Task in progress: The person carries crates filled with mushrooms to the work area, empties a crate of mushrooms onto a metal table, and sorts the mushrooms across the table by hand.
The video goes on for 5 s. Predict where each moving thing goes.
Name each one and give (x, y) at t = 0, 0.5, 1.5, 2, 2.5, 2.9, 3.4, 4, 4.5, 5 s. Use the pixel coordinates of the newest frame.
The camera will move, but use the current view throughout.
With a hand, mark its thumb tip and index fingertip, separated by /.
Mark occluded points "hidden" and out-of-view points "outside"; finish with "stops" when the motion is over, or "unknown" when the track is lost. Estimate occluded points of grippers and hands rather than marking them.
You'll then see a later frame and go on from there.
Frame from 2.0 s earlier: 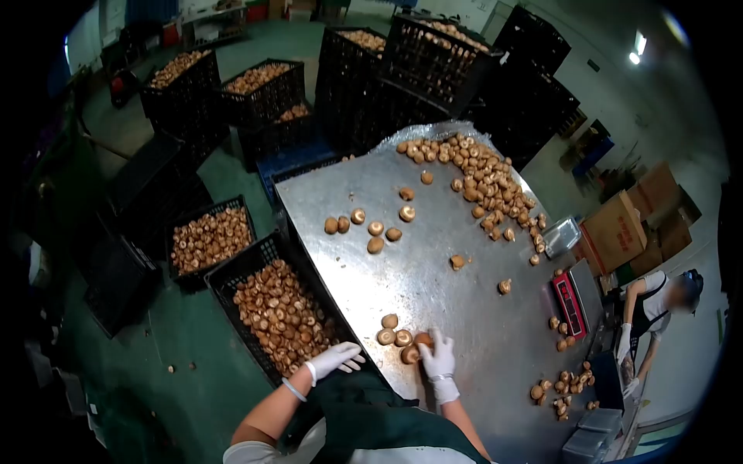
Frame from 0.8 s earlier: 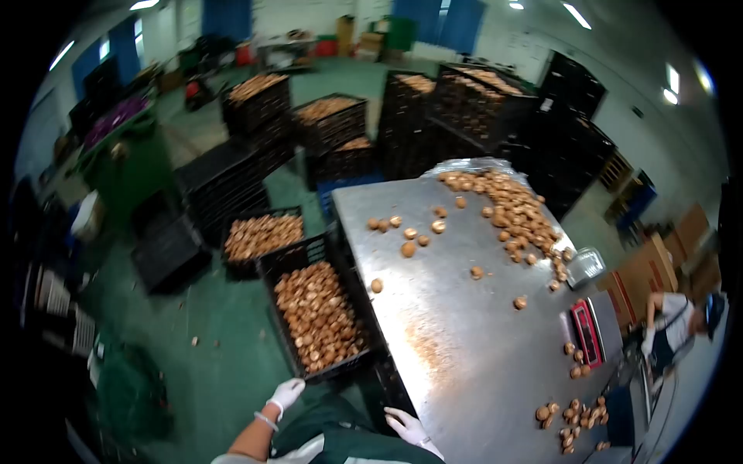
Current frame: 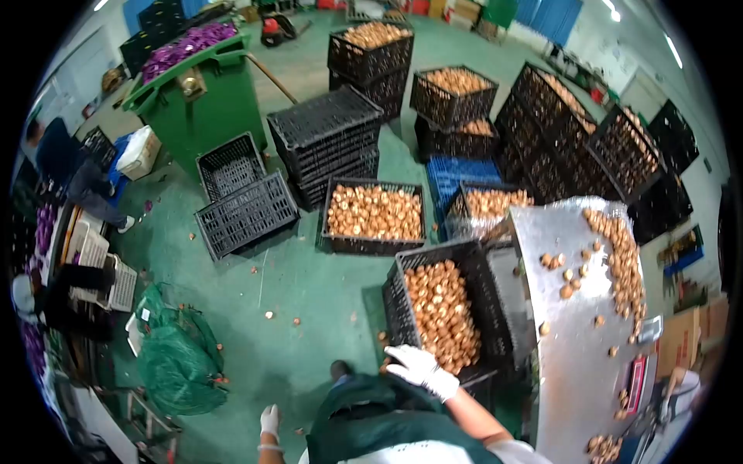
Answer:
left hand: (271, 407)/(276, 409) (291, 304)/(291, 306) (273, 235)/(269, 242) (376, 136)/(376, 141) (412, 169)/(406, 171) (390, 166)/(386, 169) (415, 154)/(410, 156) (472, 122)/(473, 131) (499, 129)/(497, 140) (506, 99)/(503, 109)
right hand: (388, 369)/(388, 350) (392, 304)/(394, 294) (409, 210)/(412, 213) (416, 294)/(414, 305) (460, 243)/(456, 250) (453, 257)/(448, 258) (447, 254)/(442, 259) (477, 144)/(477, 145) (487, 134)/(486, 137) unknown

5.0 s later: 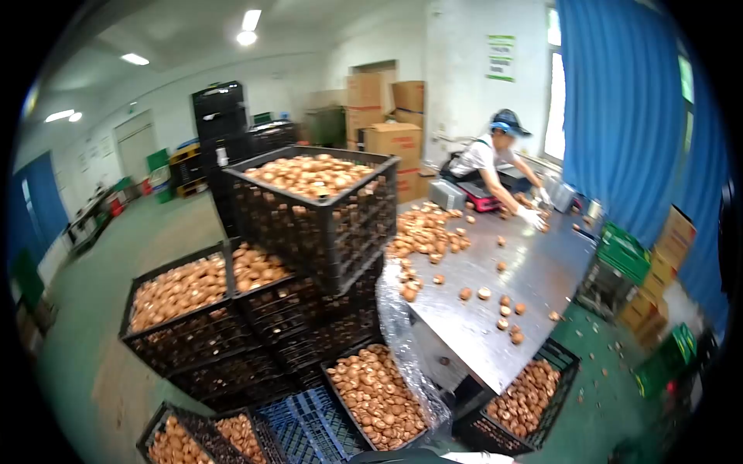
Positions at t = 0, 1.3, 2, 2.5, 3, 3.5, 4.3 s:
black plastic crate of mushrooms: (377, 397) (377, 397) (377, 397) (380, 405) (411, 387) (411, 387) (401, 401)
clear plastic wrap: (401, 336) (401, 336) (401, 336) (401, 336) (409, 354) (392, 329) (374, 314)
left hand: (345, 458)/(357, 456) (374, 419)/(374, 415) (344, 385)/(344, 384) (350, 372)/(349, 362) (433, 399)/(432, 404) (434, 355)/(438, 356) (364, 366)/(356, 368)

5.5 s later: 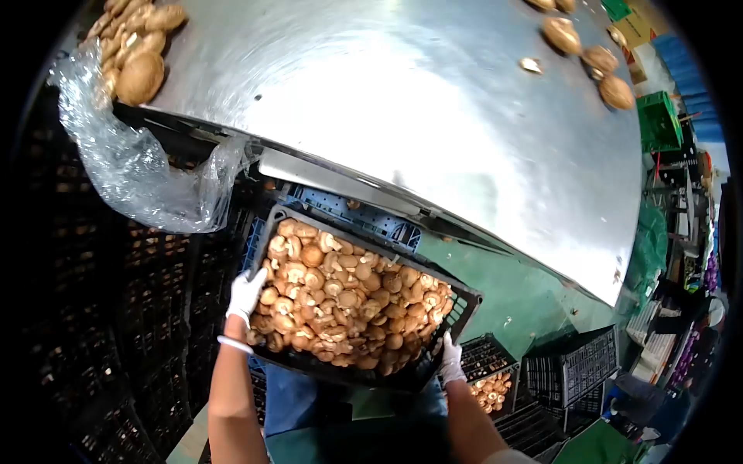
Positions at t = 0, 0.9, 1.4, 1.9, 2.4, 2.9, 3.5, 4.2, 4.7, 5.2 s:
black plastic crate of mushrooms: (351, 299) (394, 377) outside hidden hidden hidden hidden hidden hidden hidden
left hand: (265, 272)/(266, 275) (216, 361)/(224, 364) outside unknown
right hand: (446, 332)/(441, 341) (537, 404)/(528, 408) (568, 438)/(555, 436) (675, 261)/(648, 286) (631, 25)/(614, 58) (605, 17)/(586, 40) (672, 136)/(651, 145) (659, 258)/(649, 257) unknown

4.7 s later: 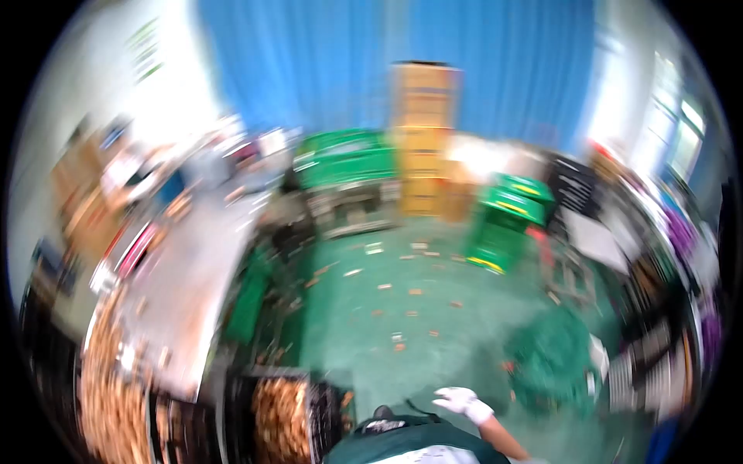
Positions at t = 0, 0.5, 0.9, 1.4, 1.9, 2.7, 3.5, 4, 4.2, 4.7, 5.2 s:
black plastic crate of mushrooms: hidden (133, 442) (138, 453) (137, 449) (140, 450) (132, 448) (122, 432) (94, 412) (81, 398) (86, 407) (91, 437)

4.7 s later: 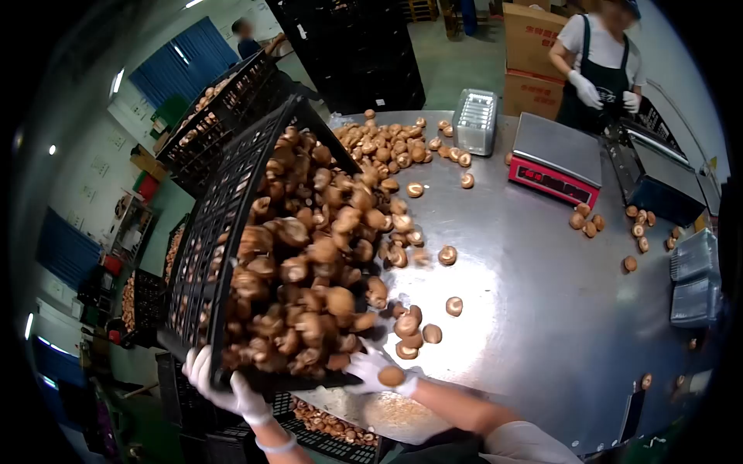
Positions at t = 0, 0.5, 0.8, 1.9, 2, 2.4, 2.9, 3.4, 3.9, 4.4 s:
black plastic crate of mushrooms: (273, 246) (252, 239) (252, 239) (261, 262) (255, 262) (262, 260) stops
small dark mushroom: hidden hidden hidden hidden hidden hidden hidden (437, 394) (437, 394) (342, 452)
left hand: (225, 375)/(197, 357) (305, 361)/(289, 365) (308, 361)/(307, 357) (295, 386)/(298, 370) (298, 392)/(296, 375) (345, 379)/(327, 373) (421, 369)/(403, 355) (414, 382)/(402, 364) (397, 412)/(388, 398) (355, 451)/(338, 445)
right hand: (350, 389)/(346, 368) (374, 349)/(367, 333) (316, 248)/(312, 198) (265, 215)/(237, 195) (270, 248)/(246, 212) (363, 349)/(338, 330) (466, 353)/(459, 330) (513, 311)/(510, 293) (510, 342)/(512, 314) (481, 378)/(468, 366)

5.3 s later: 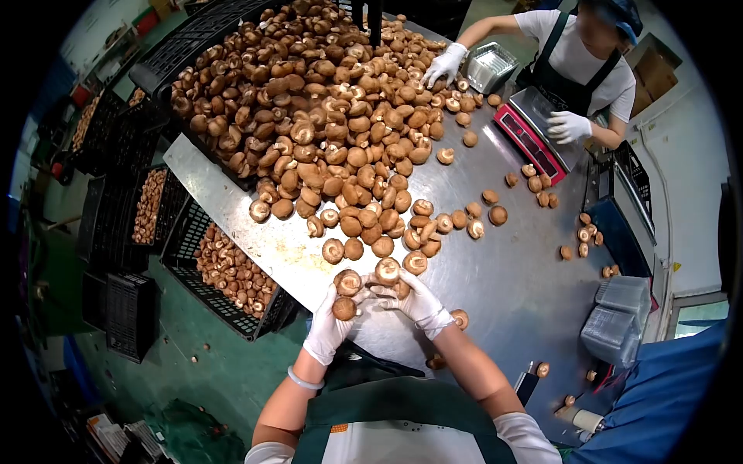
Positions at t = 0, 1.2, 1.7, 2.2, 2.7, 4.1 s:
pair of brown mushrooms: (346, 295) (301, 280) hidden hidden hidden hidden
pair of brown mushrooms: (391, 277) (377, 301) (368, 305) (360, 313) hidden hidden
left hand: (330, 284)/(350, 276) (283, 272)/(293, 260) (356, 298)/(356, 283) (355, 310)/(357, 287) (275, 261)/(260, 237) (417, 210)/(420, 187)
right hand: (398, 272)/(379, 269) (393, 285)/(366, 286) (371, 299)/(359, 287) (363, 305)/(352, 298) (525, 228)/(530, 219) (503, 217)/(511, 198)

